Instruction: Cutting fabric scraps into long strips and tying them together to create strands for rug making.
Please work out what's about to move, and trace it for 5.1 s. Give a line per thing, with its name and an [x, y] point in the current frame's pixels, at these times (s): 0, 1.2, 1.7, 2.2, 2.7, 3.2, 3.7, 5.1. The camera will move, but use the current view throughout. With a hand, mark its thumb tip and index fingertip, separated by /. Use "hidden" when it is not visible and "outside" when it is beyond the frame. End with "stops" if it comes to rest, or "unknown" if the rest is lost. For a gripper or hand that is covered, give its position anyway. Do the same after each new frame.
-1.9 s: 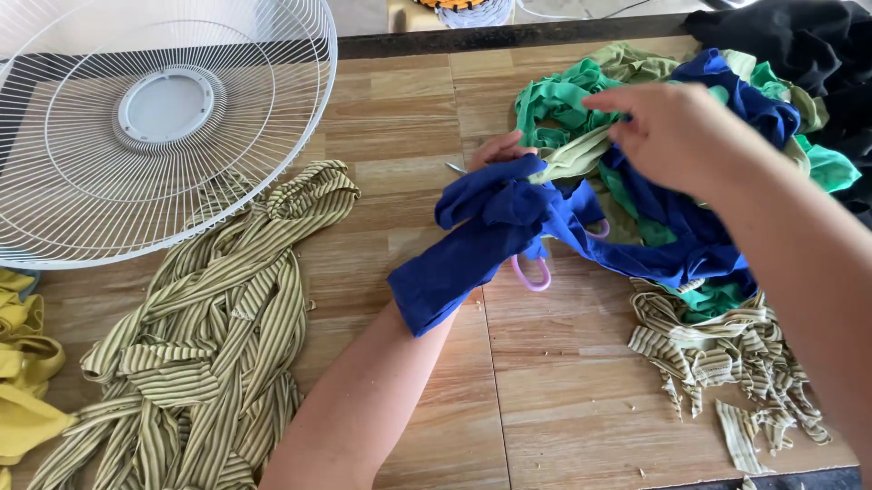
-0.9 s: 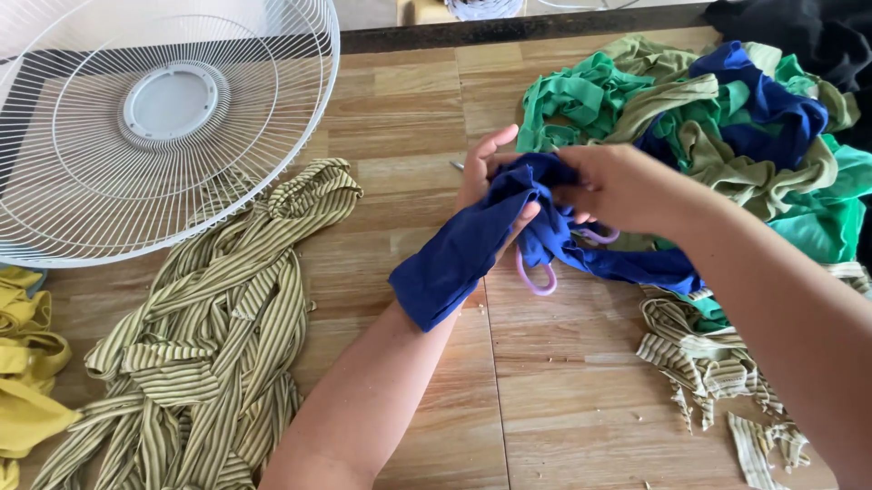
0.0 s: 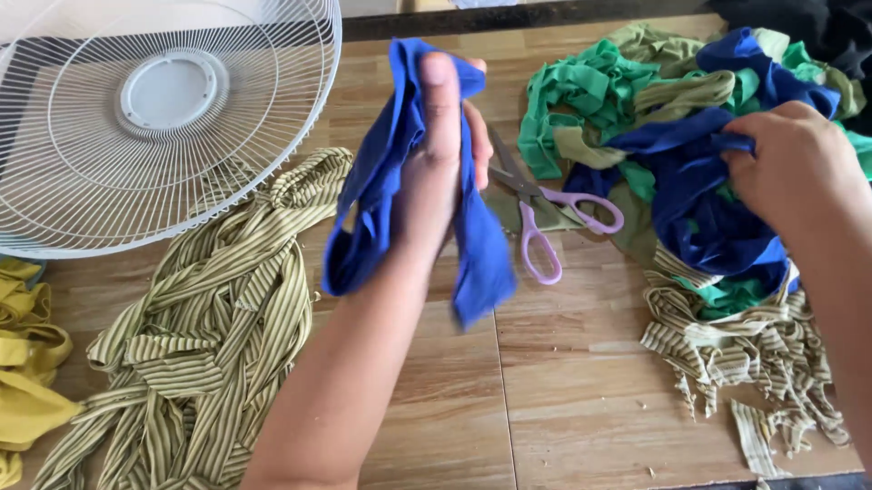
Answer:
blue fabric strip: [402, 136] [537, 308] [567, 227] [547, 227] [498, 330] [445, 318] [452, 310] [467, 312]
purple-handled scissors: [538, 204] [538, 204] [538, 204] [538, 204] [538, 204] [538, 204] [538, 204] [677, 173]
large blue fabric scrap: [695, 184] [658, 174] stops
left hand: [461, 76]/[496, 98] [531, 313]/[553, 249] [443, 314]/[456, 293] [403, 257]/[408, 238] [529, 330]/[548, 256] [479, 232]/[485, 218] [469, 228]/[467, 204] [499, 258]/[500, 243]
right hand: [734, 167]/[727, 135] [570, 334]/[533, 302] [748, 152]/[747, 144] [759, 113]/[763, 71] [570, 291]/[544, 212] [647, 230]/[639, 212] [586, 226]/[599, 199] [679, 244]/[627, 234]

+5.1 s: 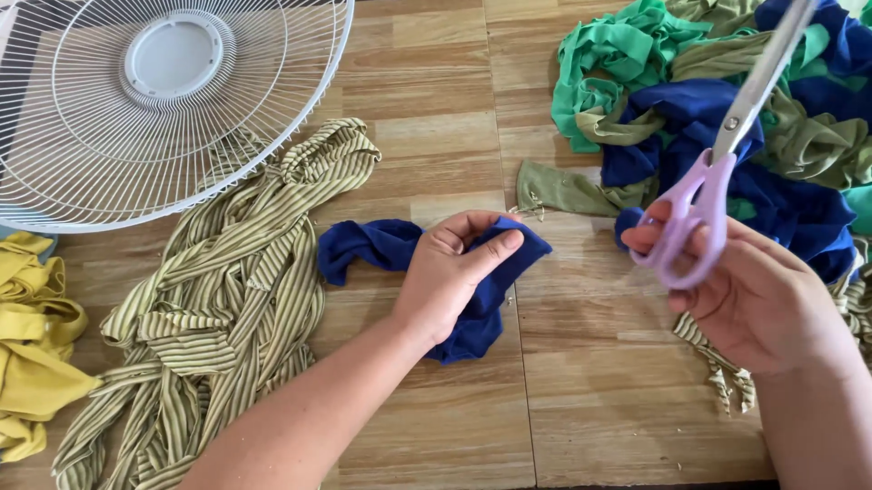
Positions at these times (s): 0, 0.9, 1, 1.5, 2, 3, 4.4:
blue fabric strip: [480, 302] [433, 262] [435, 265] [465, 277] [519, 314] [510, 338] [517, 335]
purple-handled scissors: [722, 147] [717, 209] [732, 207] [699, 179] [690, 211] [657, 216] [687, 188]
left hand: [514, 245]/[515, 228] [538, 328]/[557, 295] [538, 321]/[561, 292] [584, 336]/[600, 321] [555, 271]/[559, 257] [567, 313]/[556, 283] [567, 293]/[571, 287]
right hand: [719, 229]/[658, 217] [623, 273]/[630, 255] [632, 277]/[630, 249] [694, 261]/[632, 246] [601, 300]/[607, 247] [584, 297]/[596, 264] [602, 270]/[607, 250]

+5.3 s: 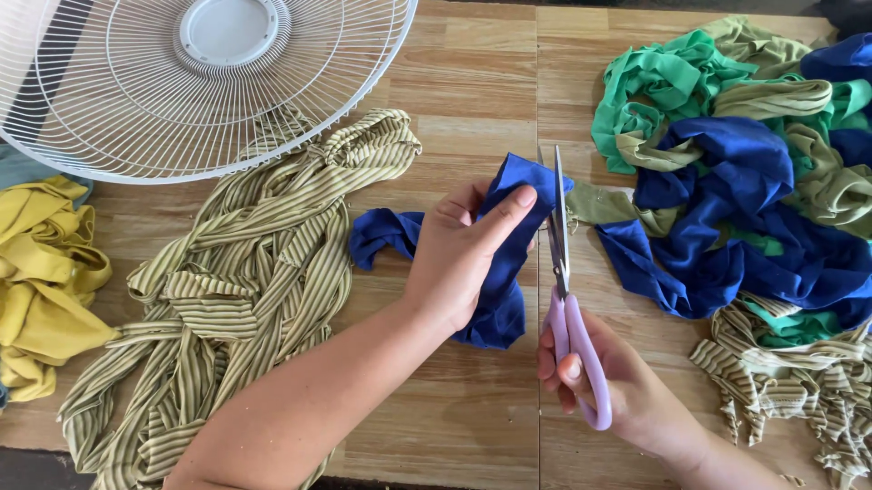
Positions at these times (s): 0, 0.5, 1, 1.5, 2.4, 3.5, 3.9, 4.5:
blue fabric strip: [497, 279] [489, 274] [483, 284] [472, 286] [468, 295] [473, 298] [471, 301] [481, 301]
purple-handled scissors: [561, 283] [561, 284] [561, 299] [572, 293] [574, 291] [575, 310] [577, 309] [608, 269]
left hand: [526, 202]/[518, 205] [501, 178]/[507, 177] [510, 184]/[518, 190] [512, 183]/[521, 195] [515, 213]/[514, 214] [509, 237]/[512, 236] [511, 250]/[513, 249] [527, 220]/[527, 224]
right hand: [559, 359]/[543, 342] [551, 359]/[549, 357] [550, 363]/[545, 354] [575, 369]/[575, 358] [581, 366]/[583, 356] [577, 380]/[583, 361] [586, 368]/[597, 368] [606, 335]/[607, 328]

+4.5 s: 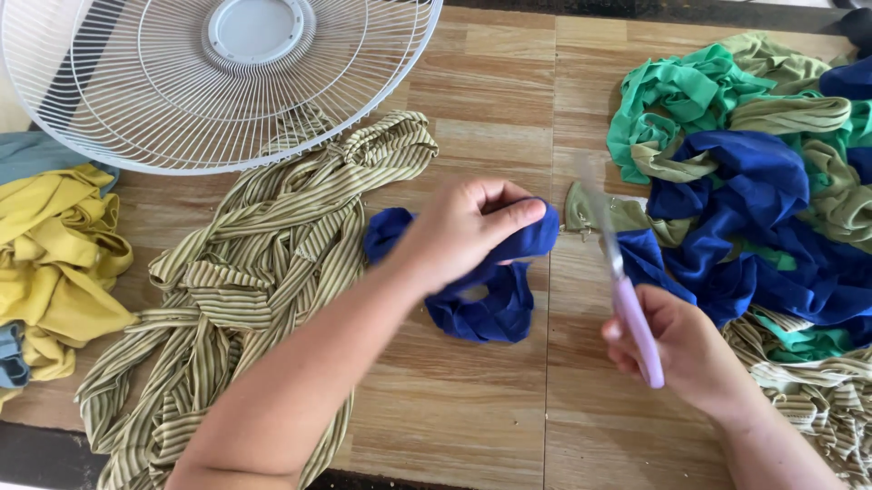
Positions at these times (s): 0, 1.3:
blue fabric strip: [490, 297] [567, 301]
purple-handled scissors: [617, 269] [860, 268]
left hand: [539, 217]/[538, 221] [572, 319]/[563, 318]
right hand: [613, 335]/[615, 328] [760, 270]/[782, 254]

